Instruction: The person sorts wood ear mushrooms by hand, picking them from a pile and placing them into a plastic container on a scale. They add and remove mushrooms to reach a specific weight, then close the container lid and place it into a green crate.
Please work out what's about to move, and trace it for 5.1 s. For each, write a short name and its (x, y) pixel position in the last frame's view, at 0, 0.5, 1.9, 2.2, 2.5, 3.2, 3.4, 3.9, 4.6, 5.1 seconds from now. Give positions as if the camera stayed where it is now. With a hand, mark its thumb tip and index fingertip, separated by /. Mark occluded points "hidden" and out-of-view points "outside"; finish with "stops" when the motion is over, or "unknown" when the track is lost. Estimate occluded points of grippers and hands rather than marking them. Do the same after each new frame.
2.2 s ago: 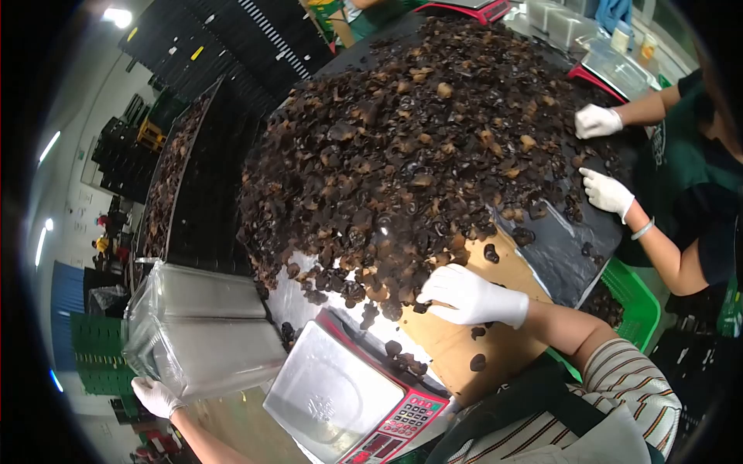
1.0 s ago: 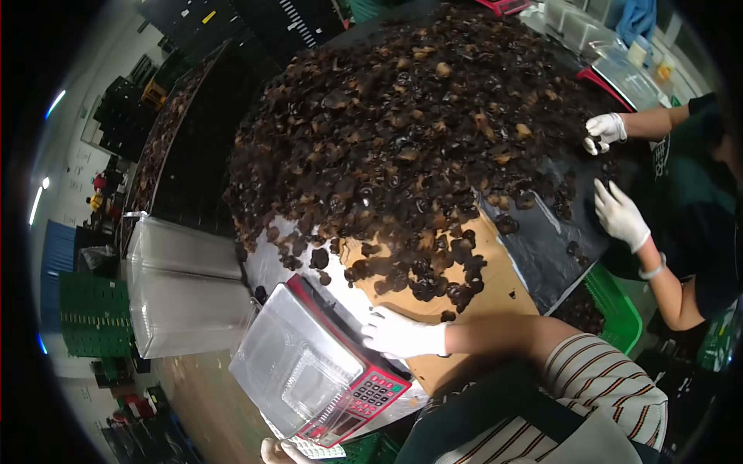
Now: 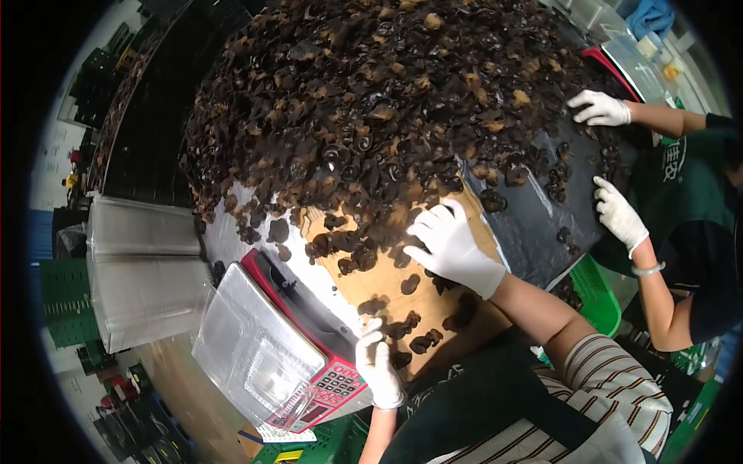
left hand: (384, 343)/(380, 335) (405, 328)/(411, 317) (382, 287)/(381, 277) (409, 298)/(406, 290) (369, 280)/(368, 277) (361, 242)/(350, 221) (377, 277)/(375, 276) (365, 284)/(361, 275) (380, 282)/(377, 274) (415, 299)/(416, 285)
right hand: (413, 252)/(411, 230) (493, 266)/(490, 259) (489, 252)/(482, 246) (442, 296)/(434, 276) (416, 250)/(406, 234) (429, 237)/(425, 223) (402, 242)/(393, 226) (431, 244)/(428, 239) (507, 292)/(512, 292) (513, 292)/(511, 290)

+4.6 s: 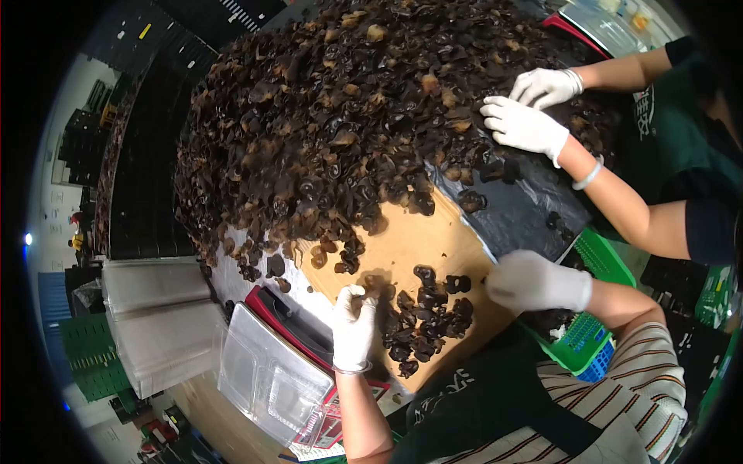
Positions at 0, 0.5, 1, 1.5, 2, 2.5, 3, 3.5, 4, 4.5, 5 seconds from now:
small handful of brown wood ear mushrooms: hidden hidden hidden hidden (364, 305) (364, 305) (364, 305) (364, 305) (367, 278) (358, 336) (283, 408)
handful of dark wood ear mushrooms: hidden hidden hidden hidden (434, 266) (434, 266) (434, 266) (434, 266) (436, 269) (427, 281) (427, 282)
left hand: (372, 300)/(368, 292) (408, 311)/(406, 297) (403, 312)/(401, 302) (421, 349)/(412, 329) (416, 379)/(391, 355) (416, 377)/(409, 358) (418, 370)/(414, 358) (426, 352)/(407, 334) (397, 285)/(378, 261) (342, 326)/(346, 316) (279, 410)/(274, 401)
right hand: (497, 291)/(503, 289) (506, 289)/(505, 287) (490, 296)/(495, 292) (468, 324)/(457, 323) (433, 328)/(412, 306) (458, 327)/(459, 327) (394, 329)/(383, 320) (421, 307)/(403, 273) (436, 306)/(420, 273) (432, 309)/(417, 297) (412, 270)/(401, 271)

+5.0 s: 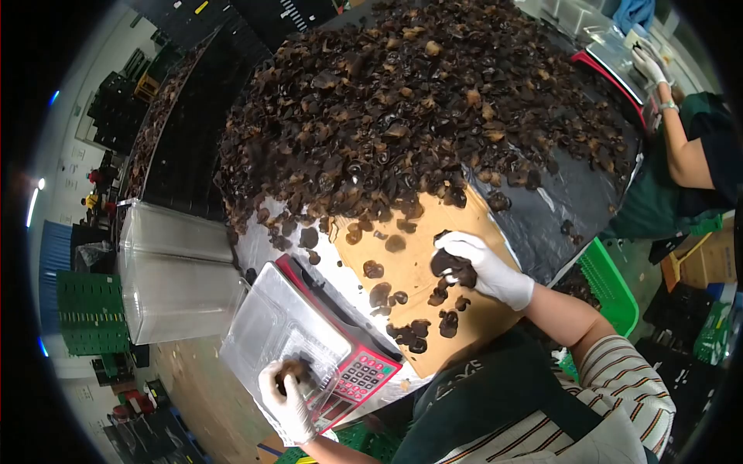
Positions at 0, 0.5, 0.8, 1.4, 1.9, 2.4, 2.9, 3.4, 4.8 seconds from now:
handful of dark wood ear mushrooms: (454, 266) (321, 334) (290, 361) (290, 361) (290, 361) (290, 361) (290, 361) (290, 361) hidden
handful of wood ear mushroom pieces: hidden hidden hidden (445, 273) (445, 273) (447, 276) (451, 272) (417, 305) (284, 362)
left hand: (288, 375)/(285, 364) (259, 394)/(248, 372) (252, 387)/(247, 368) (243, 404)/(239, 376) (292, 388)/(272, 360) (461, 318)/(446, 292) (471, 317)/(470, 307) (426, 338)/(424, 319) (267, 401)/(255, 385)
right hand: (446, 246)/(435, 247) (298, 320)/(280, 322) (261, 355)/(250, 344) (389, 348)/(372, 324) (394, 323)/(385, 320) (448, 293)/(441, 276) (448, 276)/(449, 269) (420, 308)/(418, 300) (438, 302)/(433, 299)

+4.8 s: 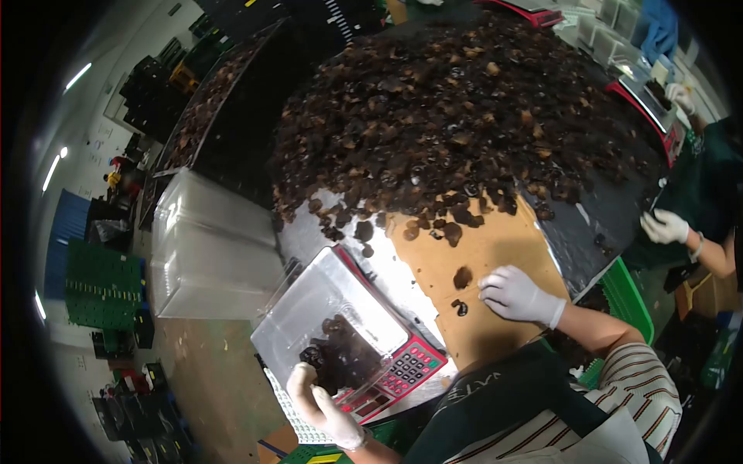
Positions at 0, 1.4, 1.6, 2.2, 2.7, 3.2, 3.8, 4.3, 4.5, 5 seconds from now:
small handful of dark wood ear mushrooms: hidden (501, 323) (485, 321) (487, 266) (460, 327) (314, 392) (314, 376) (314, 376) hidden hidden
clump of dark wood ear mushrooms: hidden hidden hidden (512, 210) (493, 267) (372, 337) (348, 355) (348, 355) hidden hidden
left hand: (316, 386)/(302, 369) (512, 326)/(510, 314) (491, 307)/(490, 301) (506, 268)/(503, 253) (454, 313)/(462, 302) (300, 394)/(297, 381) (260, 429)/(259, 404) (275, 399)/(271, 377) (344, 370)/(309, 350) (311, 392)/(290, 374)
right hand: (489, 299)/(485, 295) (508, 247)/(504, 240) (517, 245)/(514, 234) (511, 214)/(511, 206) (499, 251)/(478, 257) (370, 345)/(365, 335) (420, 279)/(413, 268) (470, 257)/(454, 240) (419, 288)/(405, 266) (462, 218)/(458, 212)

